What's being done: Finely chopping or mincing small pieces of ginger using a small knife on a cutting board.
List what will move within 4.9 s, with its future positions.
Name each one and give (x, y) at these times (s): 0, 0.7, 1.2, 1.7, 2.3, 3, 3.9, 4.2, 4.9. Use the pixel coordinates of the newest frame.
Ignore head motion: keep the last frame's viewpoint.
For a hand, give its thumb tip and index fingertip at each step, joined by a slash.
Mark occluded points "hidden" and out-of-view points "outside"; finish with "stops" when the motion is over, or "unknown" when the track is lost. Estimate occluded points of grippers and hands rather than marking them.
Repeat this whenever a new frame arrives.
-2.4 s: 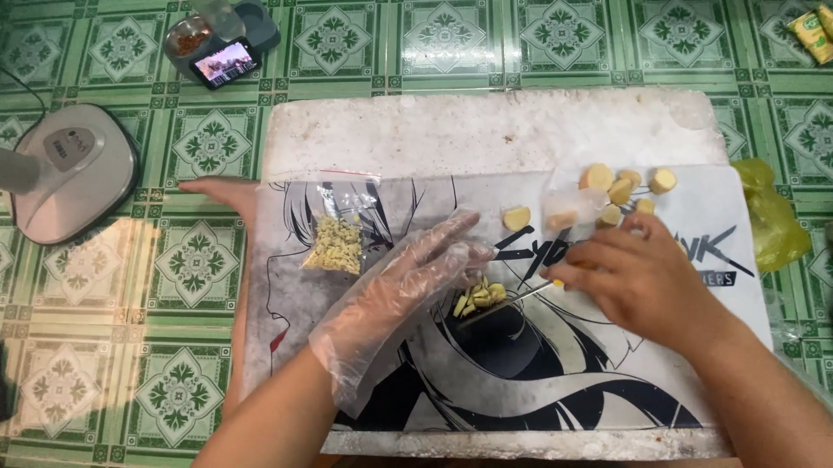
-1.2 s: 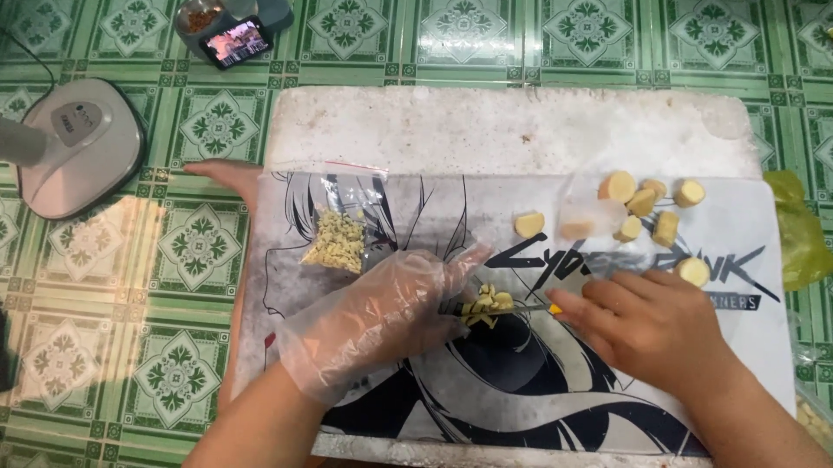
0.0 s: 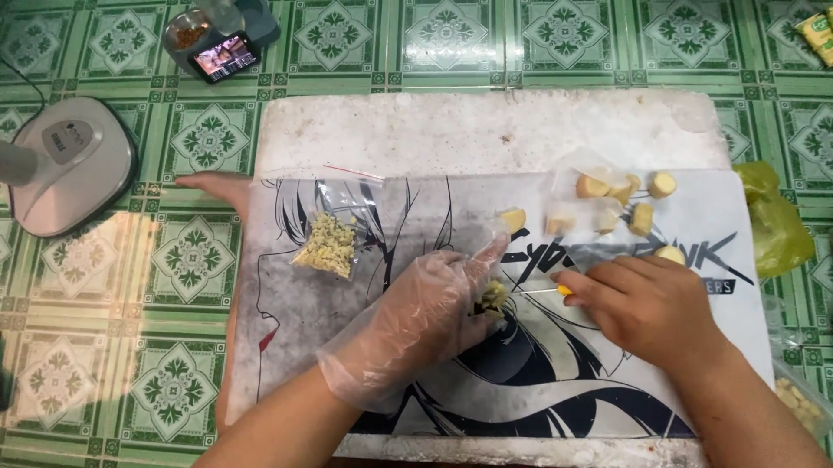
small yellow-handled knife: (552, 290) (554, 289) (555, 287) (555, 296) (604, 314) (572, 268) (604, 321) (574, 300) (591, 302)
loose pile of chopped ginger: (492, 296) (494, 295) (506, 291) (512, 301) (516, 304) (493, 307) (493, 307) (497, 304) (510, 304)
left hand: (482, 317)/(508, 231) (477, 316)/(508, 232) (487, 311)/(523, 230) (498, 306)/(539, 245) (486, 308)/(522, 245) (441, 316)/(467, 218) (445, 330)/(484, 243) (454, 308)/(499, 242) (492, 315)/(514, 249)
right hand: (576, 285)/(560, 269) (586, 284)/(566, 267) (589, 285)/(568, 269) (587, 300)/(572, 278) (645, 322)/(625, 293) (599, 280)/(590, 259) (619, 320)/(612, 303) (595, 302)/(590, 283) (612, 304)/(608, 286)

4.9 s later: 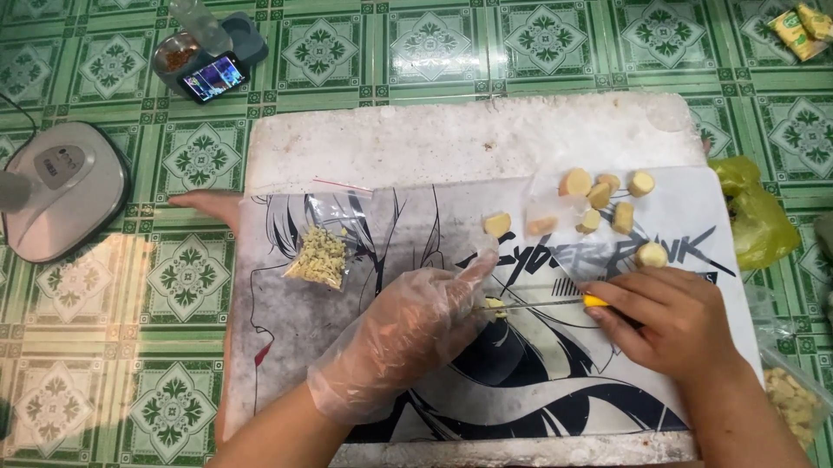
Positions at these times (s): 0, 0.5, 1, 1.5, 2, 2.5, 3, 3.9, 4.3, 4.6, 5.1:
small yellow-handled knife: (577, 300) (568, 298) (601, 310) (610, 285) (591, 297) (588, 340) (566, 319) (535, 304) (572, 310) (578, 319) (565, 323)
loose pile of chopped ginger: (491, 307) (474, 308) (476, 309) (476, 309) (481, 308) (488, 309) (478, 311) (490, 317) (490, 312) (494, 309) (500, 310)
left hand: (477, 318)/(495, 253) (436, 326)/(466, 240) (434, 324)/(470, 244) (437, 328)/(469, 248) (456, 331)/(478, 242) (463, 331)/(485, 255) (432, 335)/(452, 232) (466, 328)/(490, 249) (463, 328)/(491, 250) (466, 342)/(494, 257) (483, 327)/(515, 250)
right hand: (597, 302)/(592, 284) (592, 302)/(586, 284) (616, 318)/(616, 297) (628, 294)/(629, 275) (614, 301)/(621, 286) (607, 358)/(611, 335) (589, 323)/(582, 302) (561, 304)/(552, 285) (598, 312)/(578, 284) (607, 325)/(591, 299) (594, 334)/(582, 304)

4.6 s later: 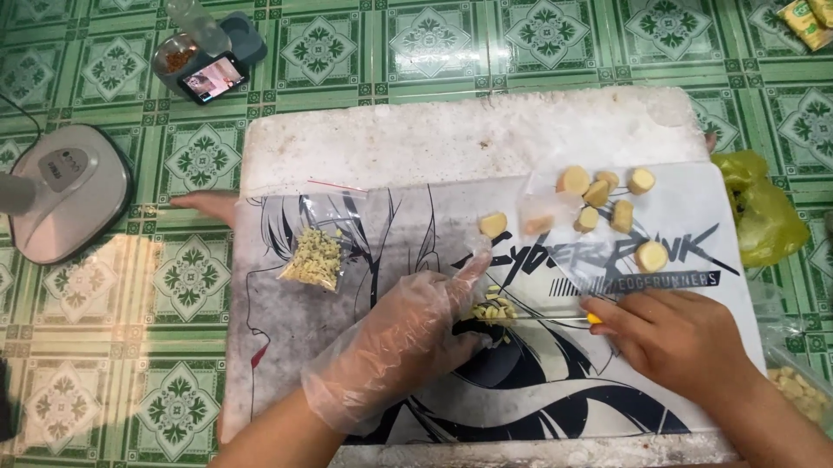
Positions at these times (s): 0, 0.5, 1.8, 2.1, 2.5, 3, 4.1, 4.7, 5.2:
small yellow-handled knife: (579, 319) (566, 322) (582, 306) (576, 321) (555, 333) (580, 324) (615, 330) (534, 280) (546, 269)
loose pile of chopped ginger: (492, 309) (498, 310) (485, 318) (485, 318) (506, 331) (478, 315) (478, 315) (484, 314) (473, 308)
left hand: (464, 343)/(492, 256) (481, 327)/(512, 249) (458, 330)/(476, 252) (458, 337)/(477, 246) (498, 327)/(515, 265) (458, 331)/(471, 230) (431, 326)/(462, 242) (432, 340)/(459, 247) (439, 340)/(472, 244)
right hand: (608, 324)/(592, 298) (595, 333)/(582, 303) (605, 320)/(599, 297) (600, 330)/(589, 306) (579, 343)/(575, 321) (606, 336)/(598, 308) (639, 345)/(630, 323) (567, 277)/(536, 263) (576, 269)/(550, 258)

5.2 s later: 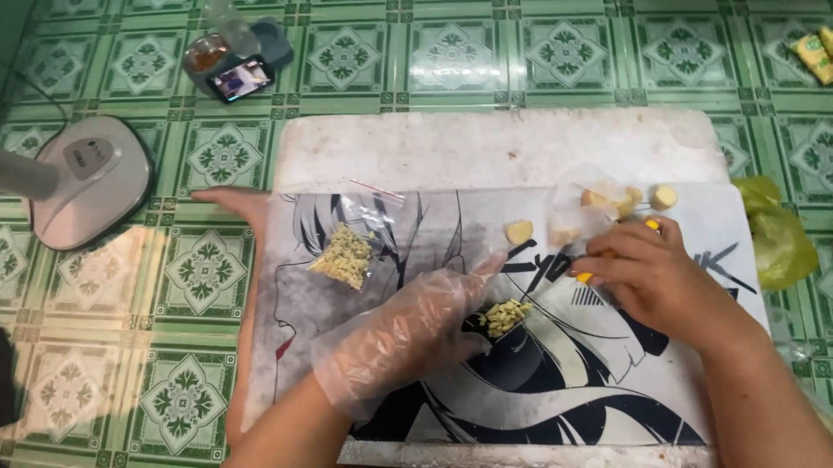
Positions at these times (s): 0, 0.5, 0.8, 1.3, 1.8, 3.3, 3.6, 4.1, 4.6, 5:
small yellow-handled knife: (571, 282) (569, 274) (567, 277) (561, 273) (563, 277) (595, 274) (585, 284) (577, 286) (569, 294) (565, 290)
left hand: (469, 346)/(508, 253) (470, 351)/(508, 252) (468, 345)/(502, 251) (470, 342)/(502, 249) (468, 343)/(501, 252) (481, 328)/(526, 264) (479, 339)/(523, 258) (480, 343)/(520, 262) (482, 349)/(528, 264) (484, 351)/(526, 266)
right hand: (601, 284)/(576, 272) (594, 275)/(576, 257) (578, 283)/(579, 258) (573, 273)/(574, 259) (580, 277)/(578, 267) (623, 273)/(607, 264) (599, 286)/(593, 274) (592, 289)/(587, 277) (585, 294)/(577, 284) (582, 293)/(575, 283)

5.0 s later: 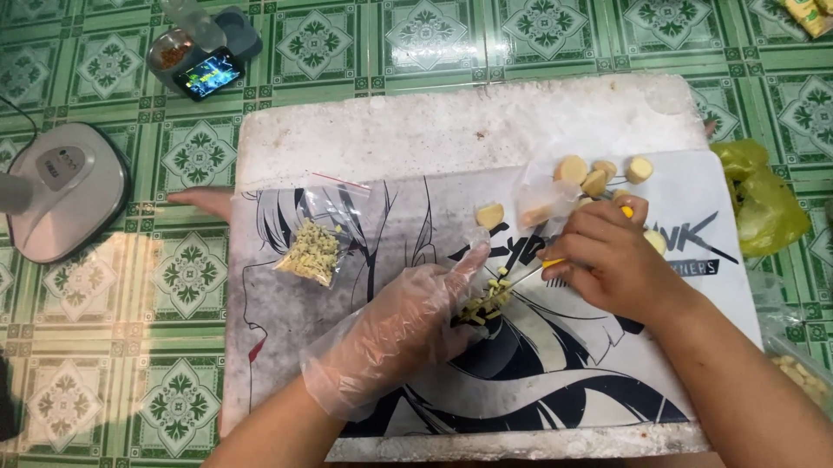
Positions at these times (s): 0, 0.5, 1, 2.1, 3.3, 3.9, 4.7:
small yellow-handled knife: (539, 268) (543, 271) (561, 259) (540, 261) (546, 250) stops
left hand: (457, 335)/(491, 247) (463, 350)/(496, 253) (463, 343)/(489, 247) (487, 328)/(506, 245) (483, 309)/(491, 222) stops
right hand: (556, 270)/(548, 259) (557, 269)/(552, 263) (572, 264)/(570, 253) (555, 260)/(553, 253) (563, 249)/(562, 243) (564, 256)/(563, 251) (565, 253)/(572, 251)

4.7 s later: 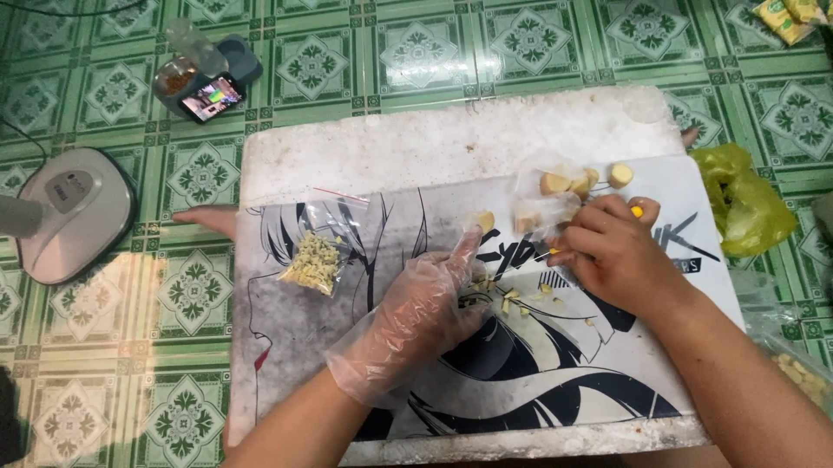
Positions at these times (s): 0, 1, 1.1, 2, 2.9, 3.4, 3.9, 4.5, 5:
small yellow-handled knife: (541, 255) (563, 338) (598, 333) (558, 364) (571, 341) (543, 309) (540, 287) (513, 274) (511, 283)
loose pile of chopped ginger: (489, 292) (480, 315) (480, 315) (480, 319) (458, 311) stops
left hand: (479, 311)/(478, 226) (460, 342)/(473, 241) (455, 342)/(466, 243) (456, 347)/(470, 251) (456, 368)/(459, 245) (433, 363)/(429, 225) (428, 355)/(436, 230) (423, 338)/(445, 242) (428, 327)/(455, 249)
right hand: (557, 256)/(563, 254) (600, 368)/(602, 340) (633, 367)/(633, 343) (590, 397)/(590, 368) (610, 347)/(589, 319) (565, 301)/(547, 293) (575, 277)/(554, 263) (533, 276)/(517, 249) (522, 285)/(491, 275)

